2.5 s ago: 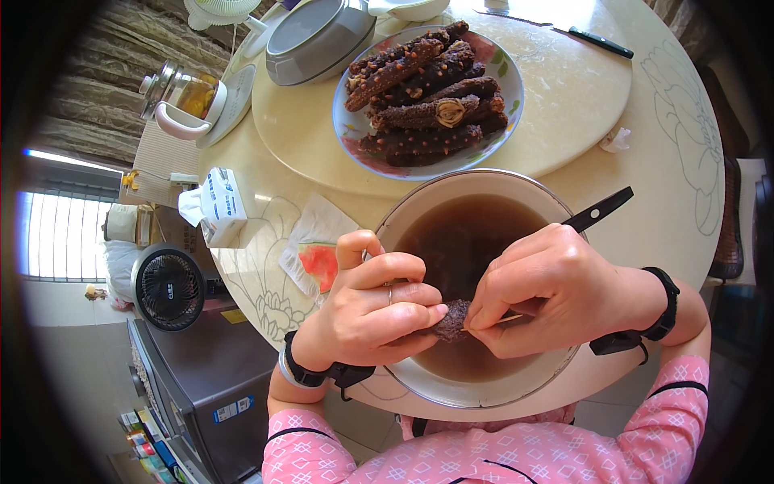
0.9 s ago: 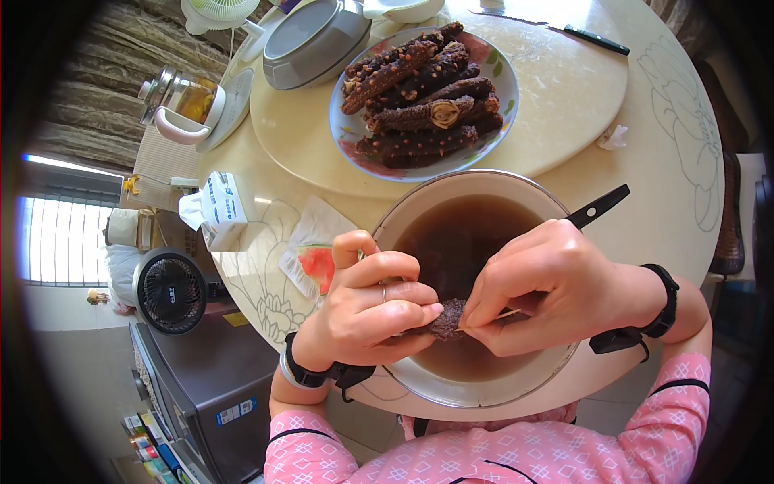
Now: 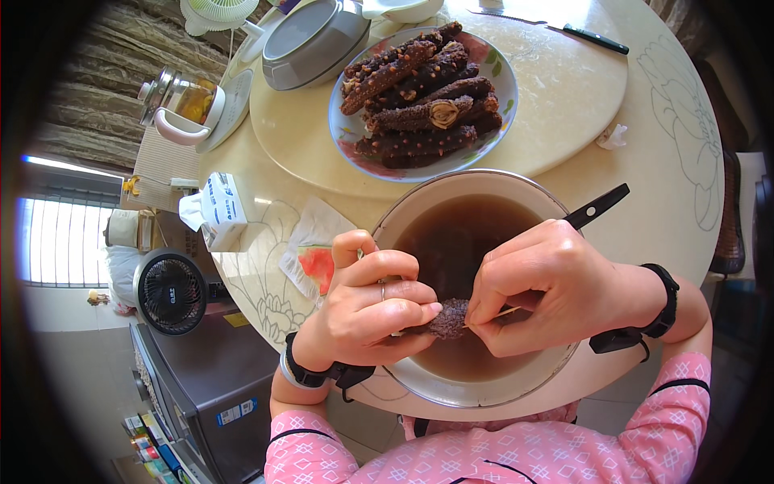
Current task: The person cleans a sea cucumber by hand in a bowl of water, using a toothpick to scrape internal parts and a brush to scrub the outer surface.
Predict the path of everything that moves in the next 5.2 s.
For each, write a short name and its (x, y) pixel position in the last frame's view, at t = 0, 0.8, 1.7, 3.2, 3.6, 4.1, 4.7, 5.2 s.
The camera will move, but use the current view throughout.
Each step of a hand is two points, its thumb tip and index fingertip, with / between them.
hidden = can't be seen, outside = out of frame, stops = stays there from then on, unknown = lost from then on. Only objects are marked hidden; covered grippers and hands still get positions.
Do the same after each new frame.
left hand: (430, 323)/(427, 316) (428, 318)/(432, 310) (428, 316)/(435, 308) (442, 319)/(445, 304) (438, 316)/(444, 307) (423, 315)/(445, 313) stops
right hand: (485, 327)/(493, 322) (481, 320)/(488, 320) (480, 325)/(490, 324) (481, 310)/(490, 310) (484, 314)/(491, 314) stops

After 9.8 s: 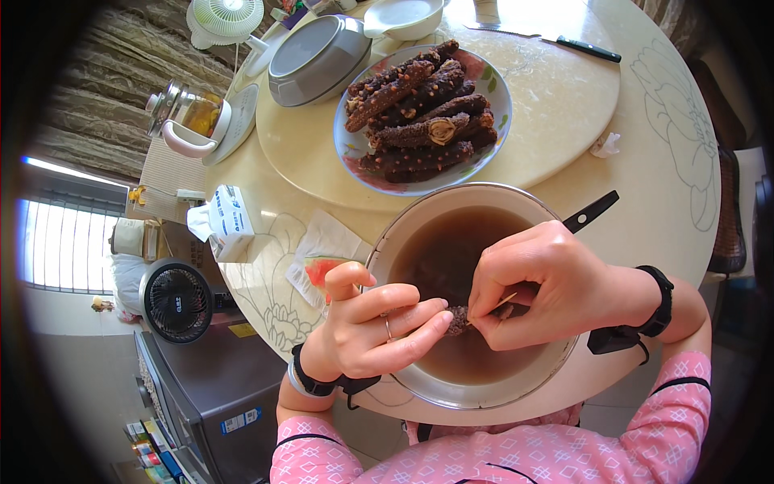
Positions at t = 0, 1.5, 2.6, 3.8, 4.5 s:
wooden toothpick: (498, 304) (506, 286) hidden (551, 158) (551, 158)
black cleaning brush: (578, 220) (578, 220) (578, 220) (516, 254) (541, 274)
right hand: (486, 320)/(491, 314) (486, 305)/(497, 304) (573, 142)/(583, 136) (554, 255)/(537, 235) (562, 294)/(523, 262)

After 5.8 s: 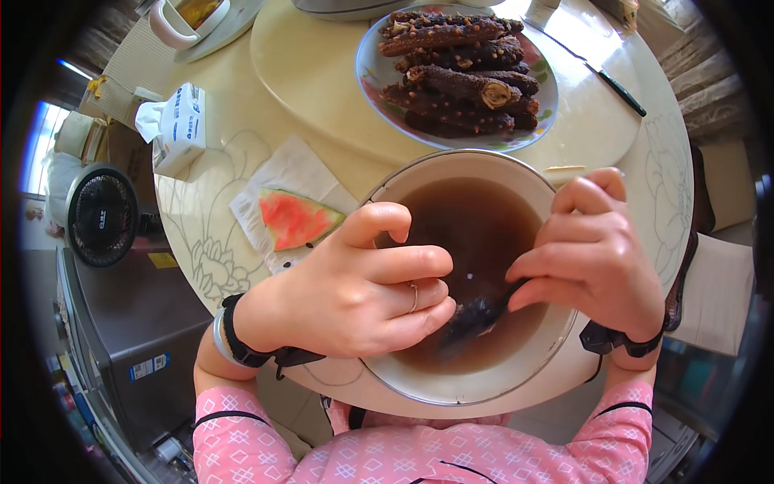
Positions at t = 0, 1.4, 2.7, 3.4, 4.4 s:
dark brown sea cucumber: (461, 317) (445, 316) (439, 312) (434, 308) (438, 313)
black cleaning brush: (514, 290) (469, 320) (510, 294) (476, 300) (497, 307)
left hand: (420, 310)/(436, 304) (395, 303)/(419, 307) (393, 300)/(415, 304) (392, 301)/(414, 303) (407, 309)/(430, 299)
right hand: (508, 312)/(517, 279) (497, 322)/(509, 292) (540, 304)/(554, 271) (518, 307)/(533, 280) (527, 319)/(537, 289)

